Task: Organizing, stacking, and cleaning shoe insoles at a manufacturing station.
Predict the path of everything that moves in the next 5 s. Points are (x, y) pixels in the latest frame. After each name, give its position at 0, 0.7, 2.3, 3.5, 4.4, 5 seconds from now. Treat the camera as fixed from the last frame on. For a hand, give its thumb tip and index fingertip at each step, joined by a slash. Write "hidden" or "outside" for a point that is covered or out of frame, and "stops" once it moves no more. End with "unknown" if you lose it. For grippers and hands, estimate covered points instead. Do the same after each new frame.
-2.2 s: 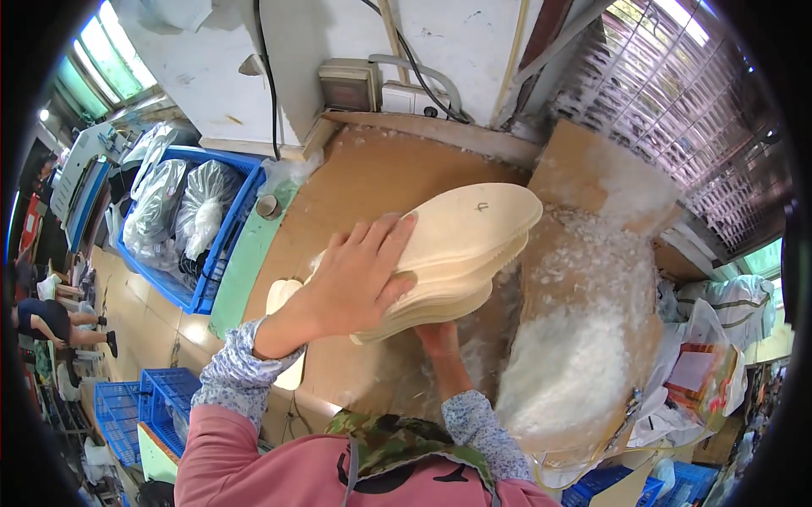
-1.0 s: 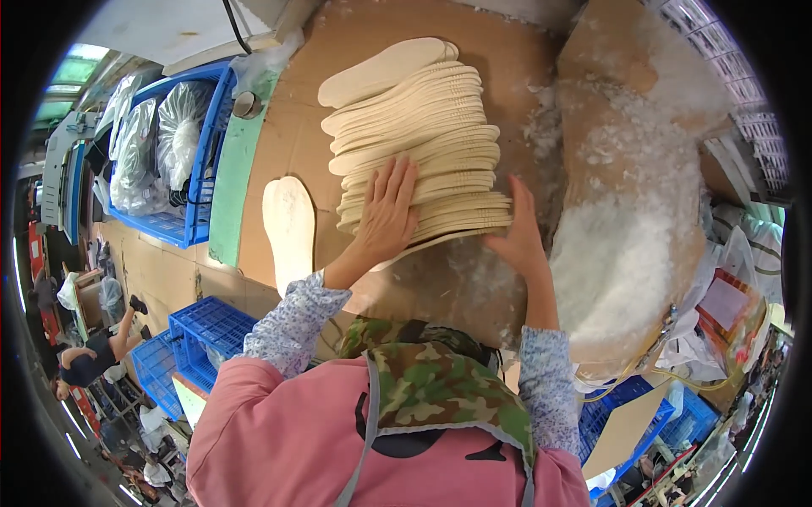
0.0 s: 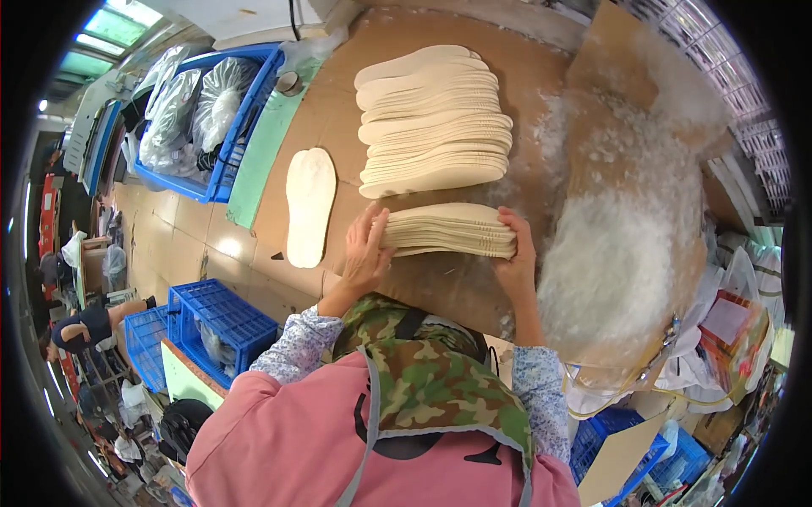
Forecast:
small stack of cream insoles: (447, 229) (442, 238) (440, 213) (442, 221) (434, 242) (418, 237)
left hand: (389, 249)/(387, 214) (377, 249)/(377, 222) (377, 248)/(369, 212) (372, 238)/(369, 201) (363, 245)/(365, 223) (349, 242)/(361, 212)
right hand: (492, 249)/(500, 223) (505, 254)/(512, 224) (498, 234)/(512, 204) (494, 237)/(506, 207) (493, 261)/(507, 239) (473, 252)/(479, 215)

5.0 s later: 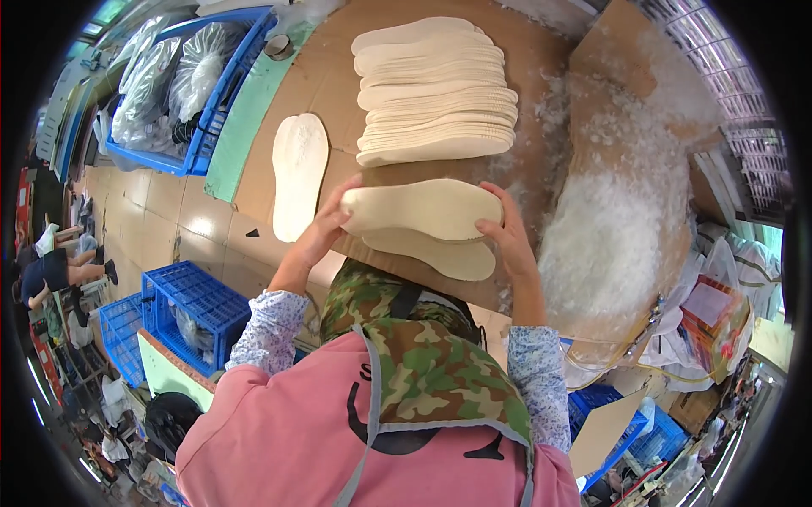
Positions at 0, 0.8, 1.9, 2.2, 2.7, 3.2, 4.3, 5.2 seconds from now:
large stack of cream insoles: (434, 93) (434, 93) (434, 93) (435, 85) (443, 37) (450, 41) stops
small stack of cream insoles: (421, 209) (439, 174) (421, 265) (416, 260) (418, 259) (407, 285) (412, 219) (416, 254)
left hand: (347, 214)/(358, 182) (368, 198)/(382, 160) (355, 267)/(378, 242) (358, 260)/(382, 237) (366, 248)/(384, 230) (354, 285)/(372, 268) (356, 207)/(368, 199) (362, 229)/(382, 219)
right hand: (479, 225)/(483, 188) (490, 194)/(498, 157) (472, 180)/(476, 168) (436, 127)/(420, 141) (443, 73)/(435, 90) (462, 301)/(458, 255) (494, 116)/(484, 86) (474, 240)/(462, 238)

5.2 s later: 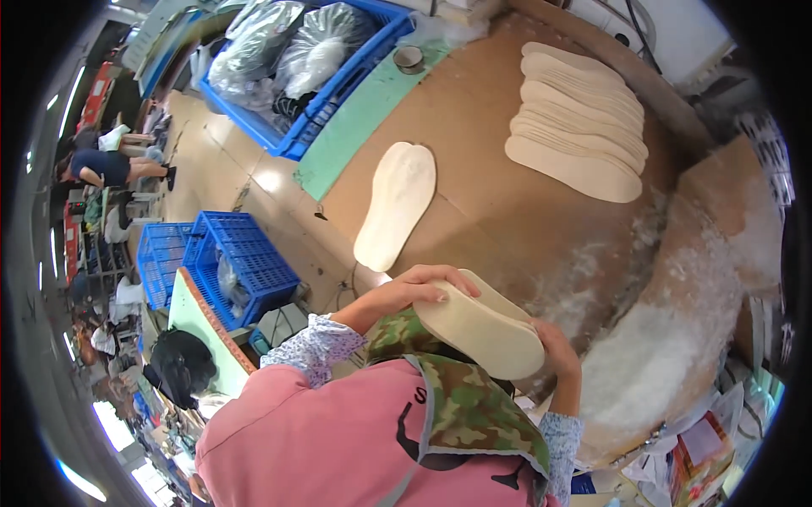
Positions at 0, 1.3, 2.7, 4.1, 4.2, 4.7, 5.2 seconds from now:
small stack of cream insoles: (480, 330) (469, 301) (353, 262) (490, 324) (493, 327) (512, 330) (494, 339)
thin stack of white insoles: (395, 205) (395, 205) (441, 169) (451, 162) stops
left hand: (444, 300)/(464, 295) (450, 282)/(464, 277) (329, 260)/(351, 255) (491, 329)/(517, 307) (489, 327)/(519, 302) (470, 330)/(517, 293) (446, 318)/(479, 292)
right hand: (532, 330)/(522, 320) (528, 281)/(520, 267) (496, 172)/(497, 161) (525, 368)/(529, 356) (521, 365)/(532, 353) (520, 368)/(554, 337) (514, 373)/(540, 344)

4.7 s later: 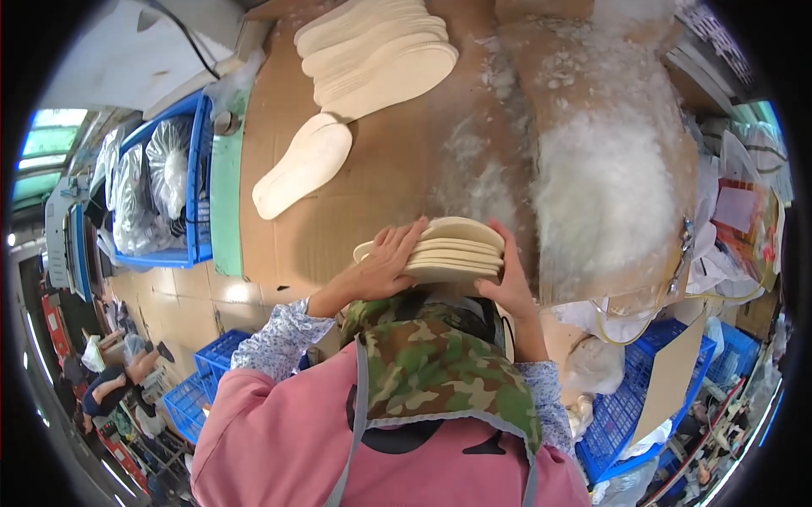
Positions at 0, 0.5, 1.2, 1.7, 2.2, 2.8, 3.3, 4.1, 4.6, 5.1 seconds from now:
small stack of cream insoles: (444, 253) (438, 274) (397, 378) (432, 437) (416, 468) outside outside (402, 398) (384, 214) (385, 179)
left hand: (413, 281)/(422, 220) (391, 287)/(392, 245) (401, 404)/(386, 368) (441, 437)/(420, 415) (430, 477)/(409, 463) outside outside (390, 417)/(363, 388) (348, 250)/(336, 220) (351, 208)/(341, 175)
right hand: (479, 280)/(490, 229) (484, 288)/(482, 246) (476, 180)/(469, 162) (364, 384)/(362, 386) (393, 439)/(403, 429) outside outside (434, 373)/(400, 355) (421, 188)/(399, 156) (515, 267)/(517, 250)

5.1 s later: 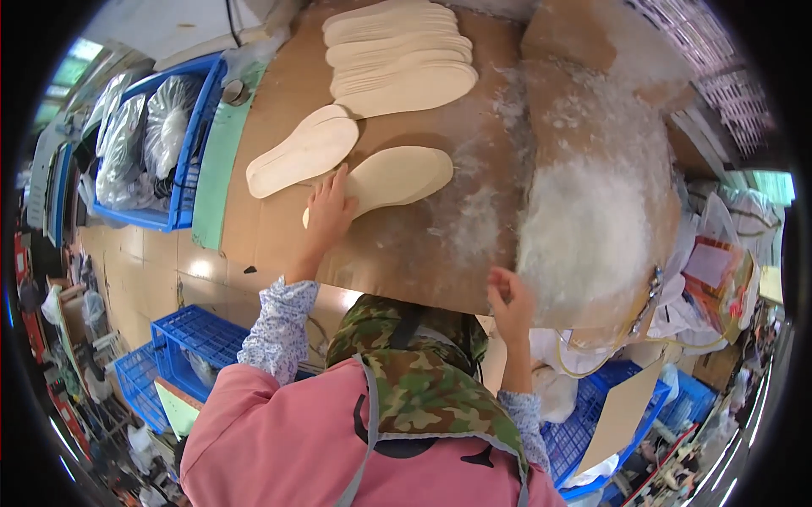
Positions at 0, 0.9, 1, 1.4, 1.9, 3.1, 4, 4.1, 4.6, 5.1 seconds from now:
small stack of cream insoles: (384, 180) (395, 193) (388, 196) (388, 196) (388, 196) (381, 200) (341, 221) (341, 221) hidden hidden
thin stack of white insoles: (302, 152) (302, 152) (302, 152) (316, 152) (307, 168) (262, 158) (262, 158) (262, 158) hidden hidden
left hand: (344, 202)/(341, 168) (355, 206)/(352, 169) (340, 189)/(337, 156) (278, 148)/(278, 138) (275, 172)/(275, 162) (330, 290)/(332, 285) (375, 455)/(375, 455) (375, 466)/(377, 466) (373, 494)/(376, 494) (348, 495)/(346, 496)
right hand: (491, 285)/(496, 269) (449, 299)/(451, 281) (441, 283)/(441, 266) (429, 272)/(429, 255) (424, 266)/(423, 250) (405, 194)/(390, 148) (337, 224)/(327, 206) (325, 232)/(314, 215) (324, 432)/(320, 435) outside

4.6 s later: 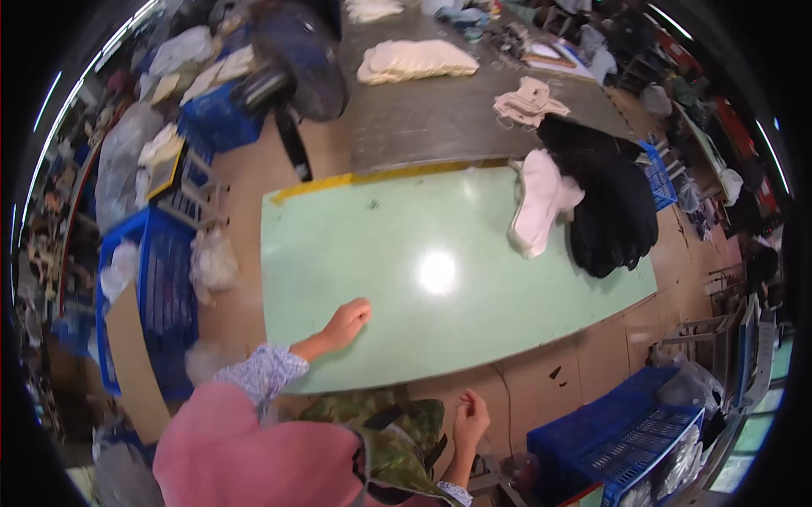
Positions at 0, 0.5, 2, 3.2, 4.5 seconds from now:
left hand: (363, 317)/(359, 317) (390, 252)/(394, 250) (415, 95)/(421, 84) (425, 85)/(433, 72) (432, 85)/(434, 71)
right hand: (465, 404)/(468, 394) (456, 136)/(457, 128) (439, 66)/(445, 56) (462, 79)/(464, 64) (421, 66)/(414, 59)

